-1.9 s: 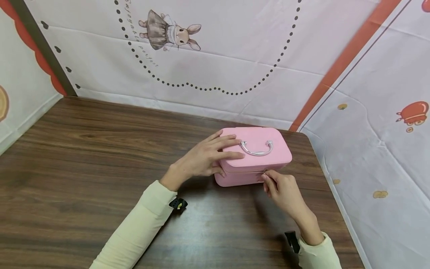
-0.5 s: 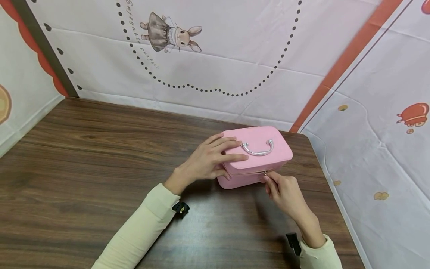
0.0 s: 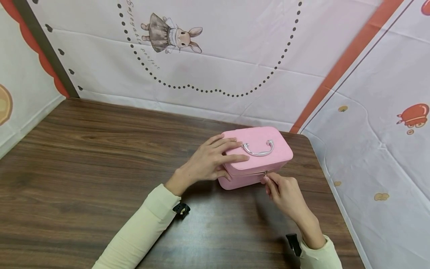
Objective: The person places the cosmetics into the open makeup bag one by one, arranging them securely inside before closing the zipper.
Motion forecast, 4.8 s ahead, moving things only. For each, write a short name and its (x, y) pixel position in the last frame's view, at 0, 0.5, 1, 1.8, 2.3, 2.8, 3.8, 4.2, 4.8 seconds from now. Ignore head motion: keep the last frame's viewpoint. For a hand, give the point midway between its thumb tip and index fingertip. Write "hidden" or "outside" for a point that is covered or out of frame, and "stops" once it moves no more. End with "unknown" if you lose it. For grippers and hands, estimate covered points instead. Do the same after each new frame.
left hand: (236, 170) (236, 170) (236, 169) (237, 169) (239, 169) (240, 170) (243, 169) stops

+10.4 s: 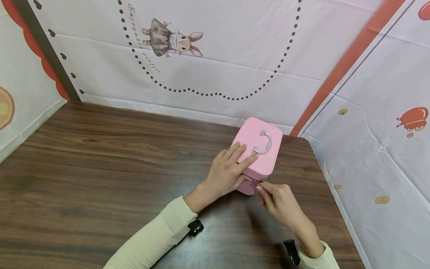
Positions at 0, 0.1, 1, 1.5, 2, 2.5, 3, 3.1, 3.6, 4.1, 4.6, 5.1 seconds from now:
left hand: (252, 169) (253, 169) (244, 168) (235, 163) (238, 167) (240, 171) (244, 174) (245, 174) (245, 174) (246, 174) stops
right hand: (256, 196) (256, 196) (258, 195) (258, 195) (260, 193) (262, 191) (265, 190) (265, 190) (266, 191) (262, 193) stops

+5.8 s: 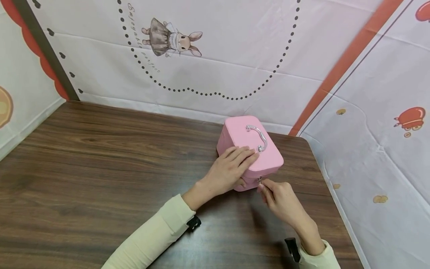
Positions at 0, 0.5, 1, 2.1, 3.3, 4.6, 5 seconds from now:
left hand: (247, 169) (243, 165) (245, 165) (249, 166) (239, 157) (240, 160) (242, 161)

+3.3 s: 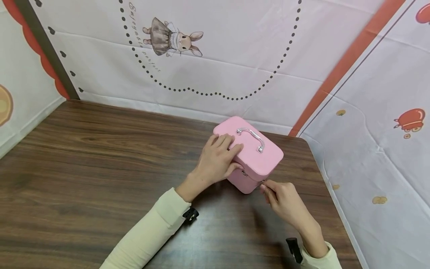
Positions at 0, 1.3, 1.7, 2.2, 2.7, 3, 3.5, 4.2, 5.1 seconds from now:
pink makeup case with silver handle: (246, 153) (244, 153) (243, 153) (242, 153) (242, 152) (242, 153) (243, 152) (238, 149) (236, 148)
left hand: (240, 157) (240, 160) (242, 161) (243, 162) (244, 161) (243, 160) (241, 157) (219, 139) (252, 173)
right hand: (261, 193) (258, 193) (255, 193) (253, 190) (253, 189) (256, 192) (280, 164) (258, 162) (253, 132)

